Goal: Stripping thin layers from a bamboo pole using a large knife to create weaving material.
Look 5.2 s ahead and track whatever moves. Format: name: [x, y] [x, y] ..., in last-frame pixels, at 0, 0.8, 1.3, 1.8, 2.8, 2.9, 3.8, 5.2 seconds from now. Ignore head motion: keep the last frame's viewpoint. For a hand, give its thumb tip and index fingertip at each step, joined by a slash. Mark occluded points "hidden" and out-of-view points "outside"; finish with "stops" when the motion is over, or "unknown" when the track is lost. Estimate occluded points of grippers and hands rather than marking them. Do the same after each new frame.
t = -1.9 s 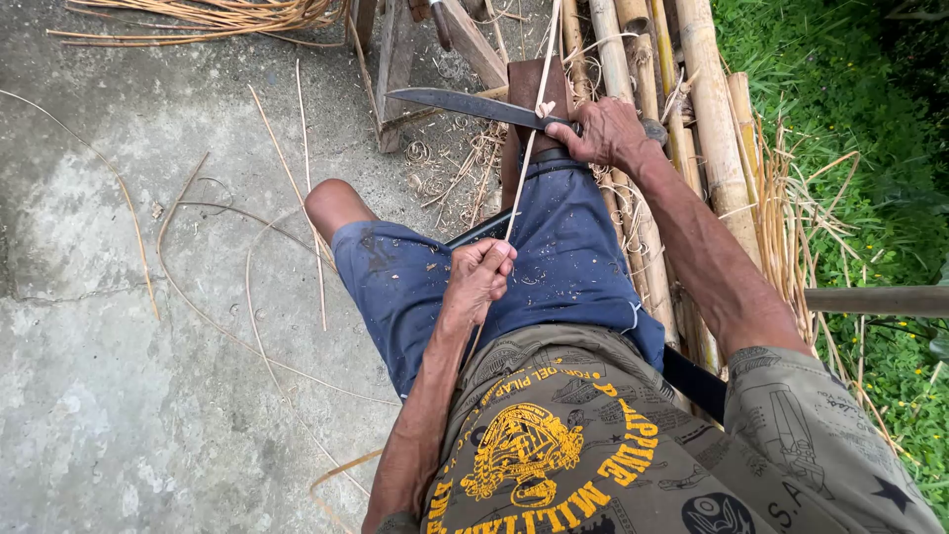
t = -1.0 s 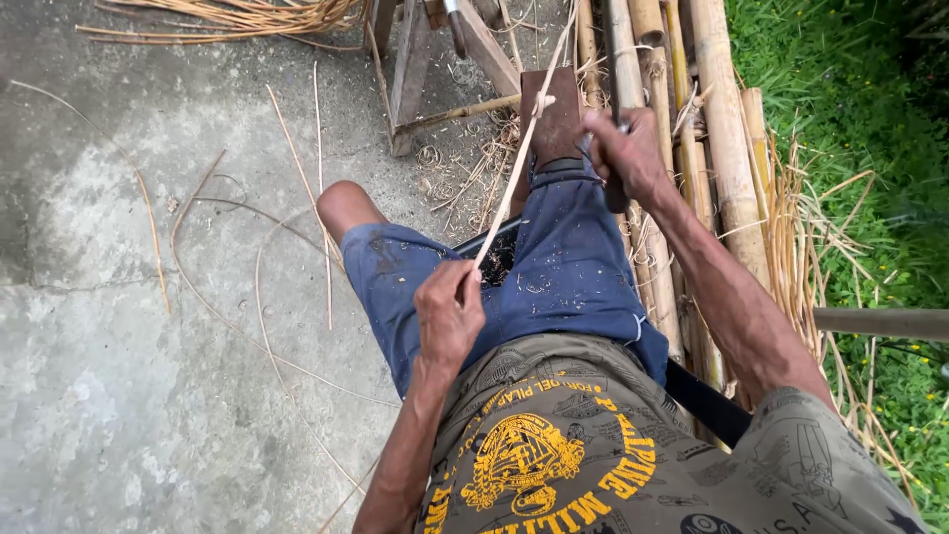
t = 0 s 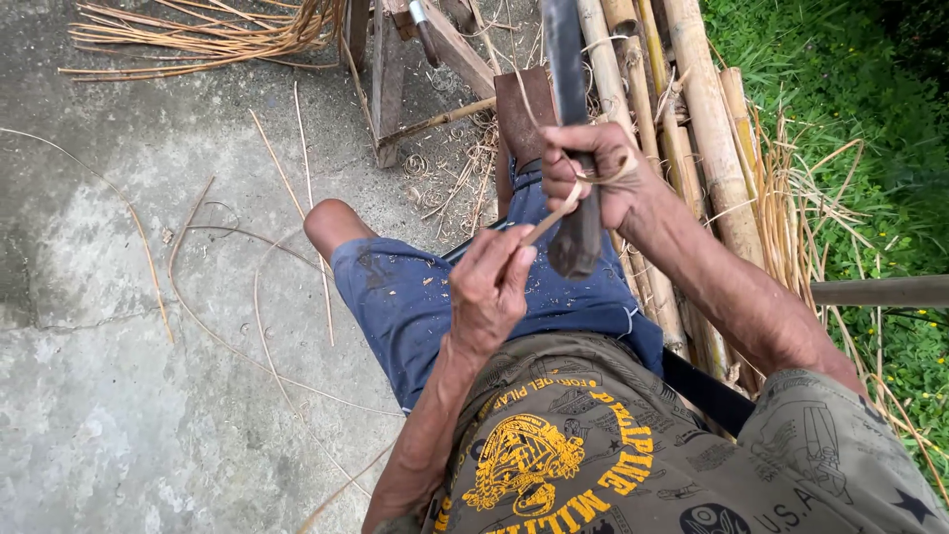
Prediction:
large knife: [571, 104] [609, 91] [595, 124] [534, 93] [655, 69] [633, 78] [615, 112] [582, 160]
long thin bamboo strip: [537, 231] [473, 196] [431, 158] [546, 173] [506, 208] [508, 219] [520, 216] [1, 305]
short split bamboo strip: hidden hidden hidden hidden [523, 126] [542, 155] [560, 224] [524, 216]
left hand: [529, 246]/[525, 226] [474, 205]/[488, 217] [434, 165]/[452, 168] [551, 183]/[553, 194] [510, 224]/[520, 233] [506, 221]/[525, 241] [518, 206]/[523, 218] outside
right hand: [551, 128]/[563, 152] [636, 104]/[593, 171] [623, 160]/[659, 161] [609, 110]/[619, 105] [609, 121]/[615, 130] [590, 137]/[594, 143] [594, 186]/[565, 181] [593, 237]/[587, 236]

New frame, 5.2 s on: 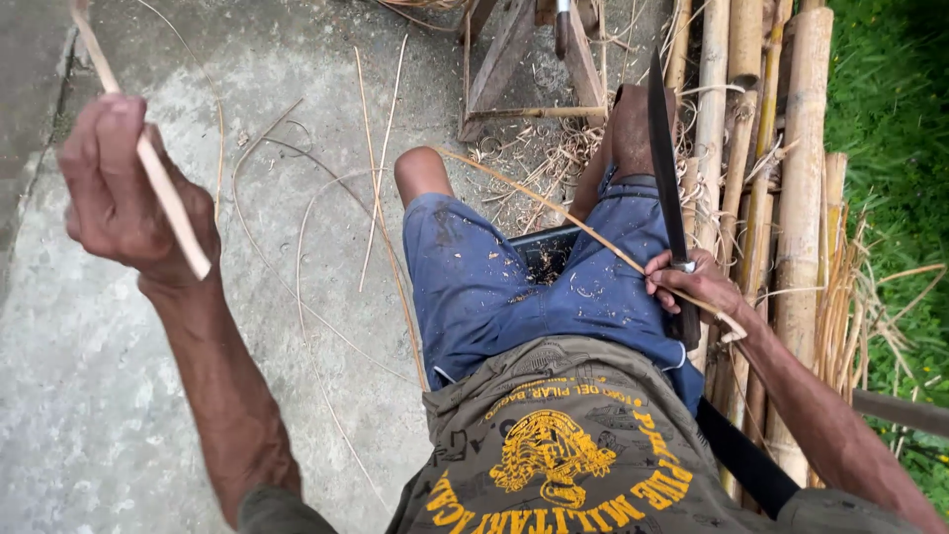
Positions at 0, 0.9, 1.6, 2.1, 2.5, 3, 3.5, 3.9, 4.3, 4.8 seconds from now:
large knife: [670, 200] [666, 197] [661, 184] [748, 157] [803, 120] [719, 150] [720, 123] [633, 47] [623, 23] outside
long thin bamboo strip: [136, 141] [319, 250] [258, 347] [276, 326] [370, 345] [560, 327] [434, 241] [441, 227] [444, 222] [439, 96]
short split bamboo strip: [593, 234] [590, 231] [586, 228] [632, 208] [615, 225] [592, 330] [547, 78] [572, 52] [586, 48] outside
left hand: [134, 129]/[131, 99] [395, 313]/[397, 320] [402, 344]/[406, 348] [448, 307]/[458, 308] [526, 314]/[546, 335] [566, 318]/[597, 297] [527, 155]/[531, 164] [532, 158]/[531, 177] [535, 183]/[534, 197] [471, 8]/[477, 26]
right hand: [654, 276]/[648, 274] [649, 277]/[644, 273] [645, 274]/[640, 268] [690, 229]/[681, 236] [729, 135]/[719, 144] [675, 204]/[678, 208] [669, 176]/[668, 172] [588, 90]/[582, 81] [573, 76]/[568, 81] outside

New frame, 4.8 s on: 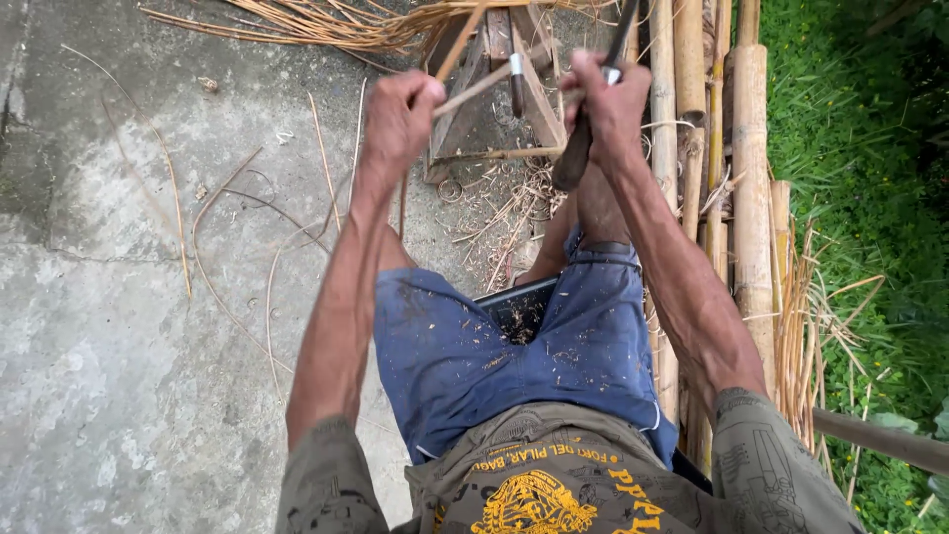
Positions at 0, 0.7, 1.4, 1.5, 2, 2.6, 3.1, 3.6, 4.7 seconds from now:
large knife: [620, 42] [568, 128] [532, 130] [530, 131] [527, 130] [554, 132] [700, 160] [666, 256] [832, 239]
long thin bamboo strip: [405, 178] [296, 169] [289, 145] [289, 146] [285, 144] [307, 325] [330, 236] [505, 427] [537, 434]
left hand: [431, 88]/[439, 104] [381, 126]/[382, 125] [379, 123]/[377, 123] [381, 121]/[380, 121] [378, 122]/[379, 120] [302, 270]/[300, 267] [337, 215]/[331, 251] [520, 383]/[534, 379] [513, 488]/[511, 502]
right hand: [578, 56]/[579, 59] [561, 151]/[556, 164] [536, 157]/[532, 171] [537, 158]/[535, 174] [529, 149]/[529, 168] [554, 181]/[546, 193] [695, 221]/[665, 214] [628, 328]/[615, 322] [940, 139]/[891, 155]

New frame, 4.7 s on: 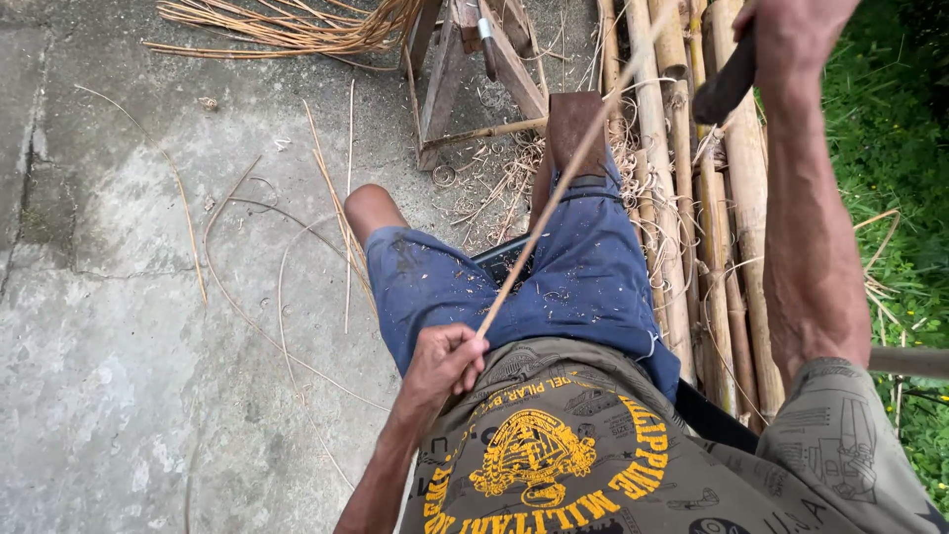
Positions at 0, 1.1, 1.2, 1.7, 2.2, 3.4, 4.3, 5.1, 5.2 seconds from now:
large knife: [734, 77] [585, 103] [585, 100] [582, 118] [584, 121] [580, 125] [584, 123] [588, 114] [582, 132]
long thin bamboo strip: [501, 297] [557, 210] [561, 204] [579, 162] [579, 162] [573, 187] [546, 253] [574, 178] [578, 175]
left hand: [482, 342]/[484, 359] [561, 216]/[563, 223] [566, 211]/[568, 222] [583, 151]/[588, 171] [583, 157]/[586, 176] [574, 192]/[579, 208] [537, 273]/[541, 293] [573, 181]/[580, 197] [577, 178]/[584, 193]
right hand: outside [609, 121]/[632, 140] [603, 124]/[631, 139] [603, 134]/[625, 136] [599, 136]/[624, 141] [595, 140]/[620, 151] [597, 138]/[620, 155] [609, 122]/[623, 140] [594, 140]/[626, 149]

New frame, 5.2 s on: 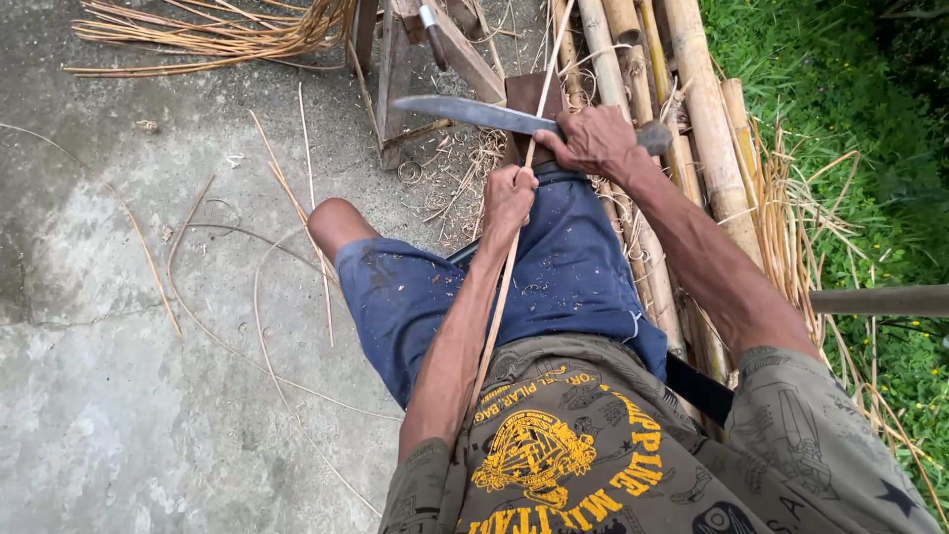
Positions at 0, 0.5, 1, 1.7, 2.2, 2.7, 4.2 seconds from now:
large knife: [526, 123] [531, 109] [529, 102] [527, 93] [587, 79] [551, 79] [529, 110]
long thin bamboo strip: [528, 168] [528, 175] [519, 216] [504, 262] [459, 305] [525, 144] [525, 188]
left hand: [528, 171]/[537, 186] [525, 185]/[531, 195] [516, 230]/[524, 244] [498, 292]/[508, 307] [448, 363]/[459, 377] [526, 145]/[533, 159] [523, 195]/[530, 211]
right hand: [539, 130]/[573, 135] [538, 121]/[588, 138] [539, 114]/[578, 135] [543, 109]/[571, 129] [575, 82]/[585, 124] [577, 91]/[573, 116] [539, 123]/[579, 137]

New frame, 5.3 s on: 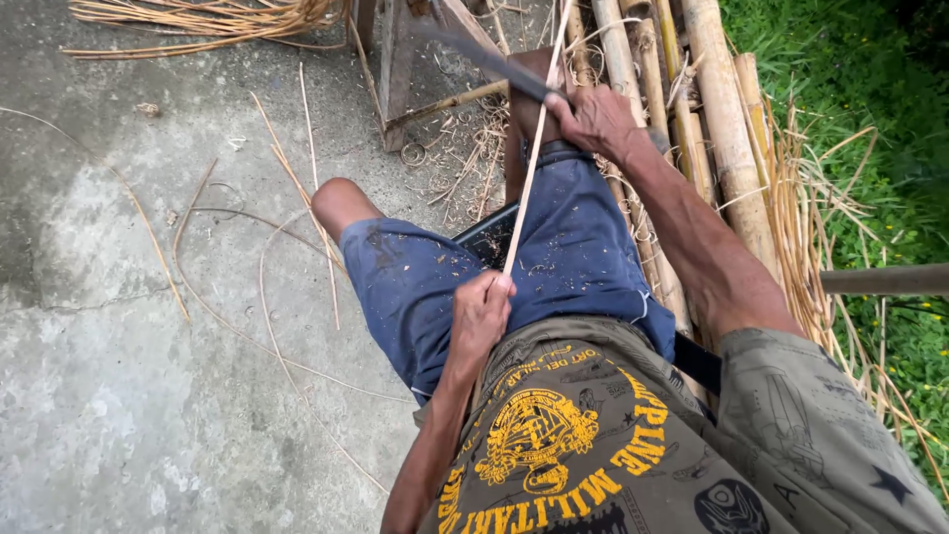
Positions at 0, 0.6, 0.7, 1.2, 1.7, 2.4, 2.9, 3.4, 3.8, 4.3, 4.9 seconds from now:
large knife: [534, 86] [628, 41] [610, 48] [669, 52] [534, 101] [532, 106] [534, 100] [542, 73] [540, 105] [538, 121] [532, 110]
long thin bamboo strip: [512, 252] [483, 227] [514, 171] [527, 141] [524, 178] [527, 165] [525, 187] [509, 256] [539, 134] [537, 153] [533, 174]
left hand: [507, 278]/[513, 298] [483, 230]/[490, 252] [512, 172]/[520, 190] [528, 128]/[536, 152] [521, 179]/[527, 195] [529, 167]/[533, 188] [525, 192]/[529, 211] [504, 265]/[510, 287] [540, 133]/[543, 152] [536, 155]/[543, 172] [534, 177]/[539, 192]
right hand: [554, 115]/[583, 130] [632, 59]/[618, 105] [629, 65]/[617, 103] [668, 65]/[635, 102] [547, 114]/[586, 122] [543, 117]/[585, 125] [542, 111]/[584, 122] [555, 87]/[580, 116] [555, 117]/[590, 130] [547, 131]/[589, 139] [545, 125]/[586, 136]

